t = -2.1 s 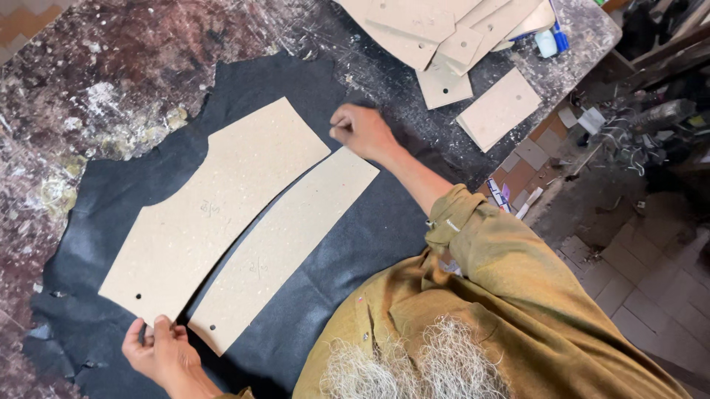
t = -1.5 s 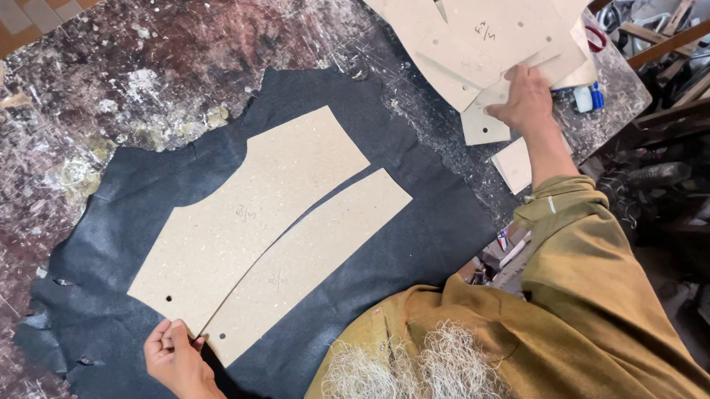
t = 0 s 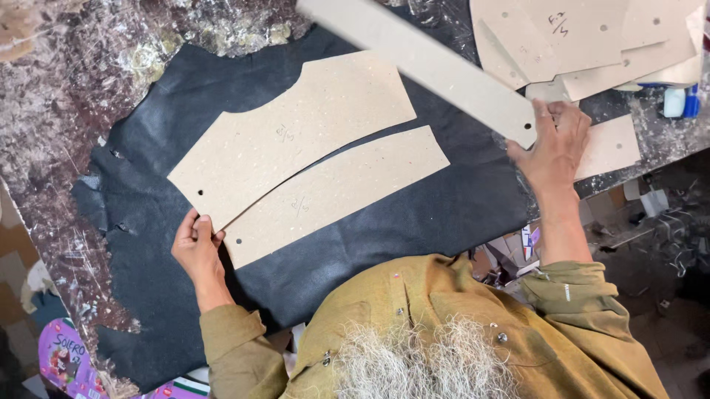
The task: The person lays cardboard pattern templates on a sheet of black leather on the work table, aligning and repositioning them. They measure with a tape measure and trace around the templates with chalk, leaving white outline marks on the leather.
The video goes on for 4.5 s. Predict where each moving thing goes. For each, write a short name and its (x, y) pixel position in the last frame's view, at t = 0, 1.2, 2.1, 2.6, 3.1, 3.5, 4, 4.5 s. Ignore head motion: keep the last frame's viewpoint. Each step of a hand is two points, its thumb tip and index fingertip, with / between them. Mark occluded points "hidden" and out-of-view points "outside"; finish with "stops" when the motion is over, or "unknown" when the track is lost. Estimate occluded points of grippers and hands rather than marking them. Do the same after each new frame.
large cardboard yoke template with neckline: (288, 135) (317, 163) stops
narrow curved cardboard template: (331, 191) (348, 203) (338, 206) stops
long straight cardboard strip: (422, 58) (469, 84) stops
left hand: (204, 213)/(198, 204) (226, 244)/(216, 234) (238, 255)/(226, 249) stops
right hand: (509, 146)/(529, 104) (443, 151)/(442, 144) (441, 156)/(441, 146) (443, 159)/(443, 149) (445, 160)/(444, 151) (444, 159)/(444, 151) (445, 158)/(444, 146) (444, 159)/(444, 145)

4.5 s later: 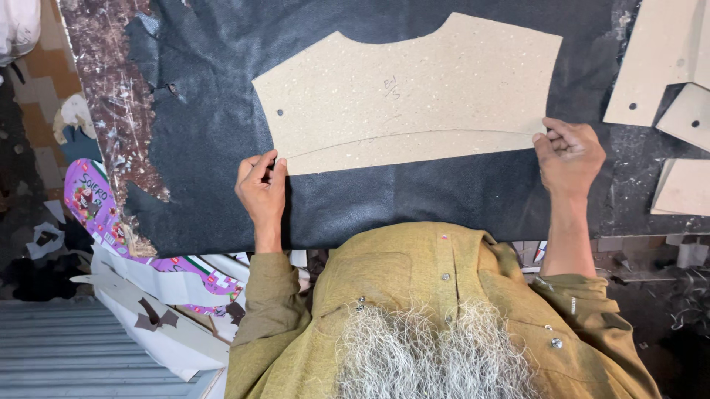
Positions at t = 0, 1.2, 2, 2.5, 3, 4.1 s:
large cardboard yoke template with neckline: (399, 89) (400, 86) (400, 88) (395, 91) (395, 94) (395, 135)
narrow curved cardboard template: (410, 146) (409, 146) (410, 146) (401, 149) (403, 150) (405, 188)
left hand: (284, 162)/(275, 152) (294, 173)/(268, 150) (299, 176)/(278, 154) (301, 178)/(279, 157) (300, 175)/(280, 159) (305, 183)/(279, 160)
right hand: (538, 135)/(546, 119) (524, 145)/(542, 121) (522, 149)/(542, 121) (524, 151)/(542, 125) (518, 141)/(555, 111) (562, 155)/(581, 138)

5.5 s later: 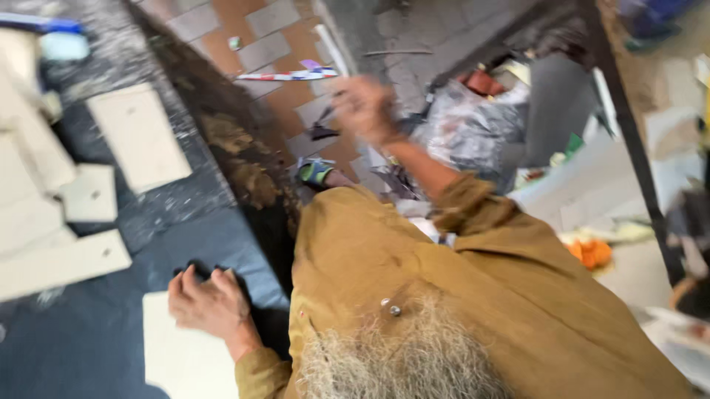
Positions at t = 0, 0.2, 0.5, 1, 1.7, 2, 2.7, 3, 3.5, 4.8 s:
large cardboard yoke template with neckline: (183, 360) (203, 397) outside stops
yellow and white tape measure: hidden hidden hidden hidden (196, 209) (199, 197) (203, 217) (205, 215) (205, 216) (183, 257)
pile of cardboard templates: (24, 177) (24, 177) (24, 177) (24, 177) (24, 177) (24, 177) outside outside stops
left hand: (214, 269)/(191, 270) (213, 269)/(185, 266) (208, 271)/(176, 268) (212, 282)/(196, 275) (184, 252)/(168, 244) (176, 249)/(170, 248) (188, 248)/(181, 249) (191, 249)/(183, 251) (190, 249)/(184, 252) (173, 276)/(170, 270)
right hand: (334, 97)/(331, 74) (460, 30)/(471, 12) (502, 67)/(513, 56) unknown

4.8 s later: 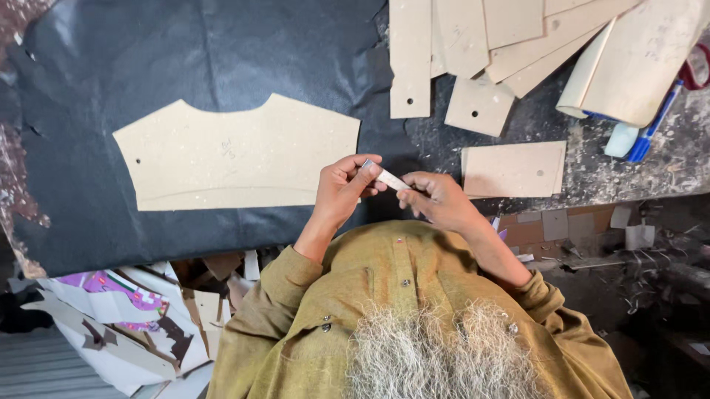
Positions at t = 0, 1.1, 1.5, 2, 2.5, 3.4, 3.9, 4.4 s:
yellow and white tape measure: (388, 178) (254, 129) (259, 134) (257, 136) (257, 137) (266, 133) (262, 131) (192, 151)
left hand: (374, 168)/(379, 161) (135, 124)/(123, 135) (135, 140)/(130, 141) (136, 135)/(130, 143) (137, 137)/(133, 148) (137, 134)/(115, 134) (137, 127)/(103, 133) (288, 222)/(285, 150)
right hand: (397, 194)/(395, 192) (375, 121)/(390, 122) (382, 124)/(403, 123) (395, 131)/(412, 136) (391, 132)/(404, 139) (398, 125)/(409, 132) (397, 120)/(405, 121) (266, 173)/(277, 164)

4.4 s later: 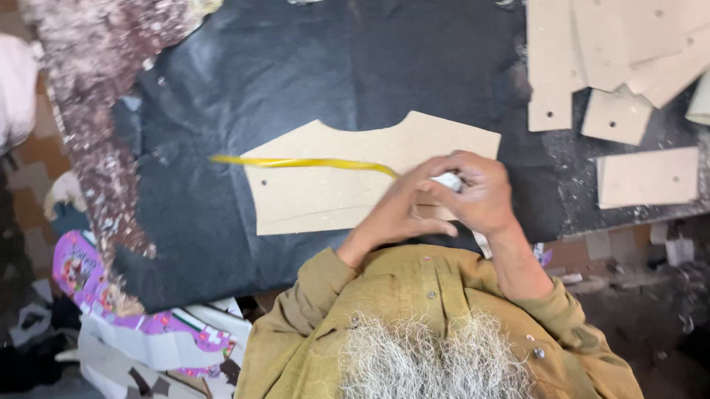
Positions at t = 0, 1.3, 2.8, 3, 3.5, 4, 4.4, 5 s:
large cardboard yoke template with neckline: (364, 168) (372, 177) (366, 77) (373, 65) (371, 79) (370, 80) (359, 83) (357, 77)
left hand: (449, 233)/(441, 161) (409, 201)/(418, 133) (380, 126)/(375, 53) (381, 120)/(368, 45) (309, 144)/(259, 110) (289, 136)/(268, 125) (281, 141)/(260, 133) (265, 145)/(256, 135)
right hand: (433, 183)/(442, 174) outside (456, 46)/(467, 8) (469, 93)/(490, 52) (473, 130)/(491, 101) (480, 105)/(491, 81) (477, 99)/(487, 78) (472, 90)/(478, 75)

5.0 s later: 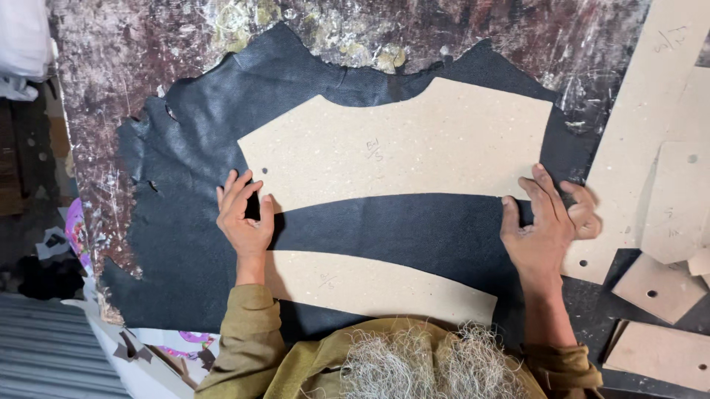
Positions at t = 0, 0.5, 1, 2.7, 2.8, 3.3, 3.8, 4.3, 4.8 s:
large cardboard yoke template with neckline: (383, 150) (385, 142) (387, 142) (384, 142) (384, 141) (377, 130) (379, 133) (392, 131) (393, 134)
pale blue tailor's chalk: outside outside outside outside outside outside (569, 239) (342, 129) (251, 108)
left hand: (268, 196)/(261, 183) (289, 197)/(263, 169) (289, 194)/(263, 164) (290, 185)/(258, 150) (292, 184)/(257, 151) (294, 186)/(262, 152) (286, 175)/(255, 149) (313, 169)/(321, 130) (326, 163)/(354, 133)
right hand: (509, 199)/(521, 187) (510, 197)/(525, 183) (509, 201)/(525, 189) (492, 199)/(509, 183) (490, 198)/(507, 181) outside outside (338, 144)/(335, 117) (254, 111)/(229, 103)

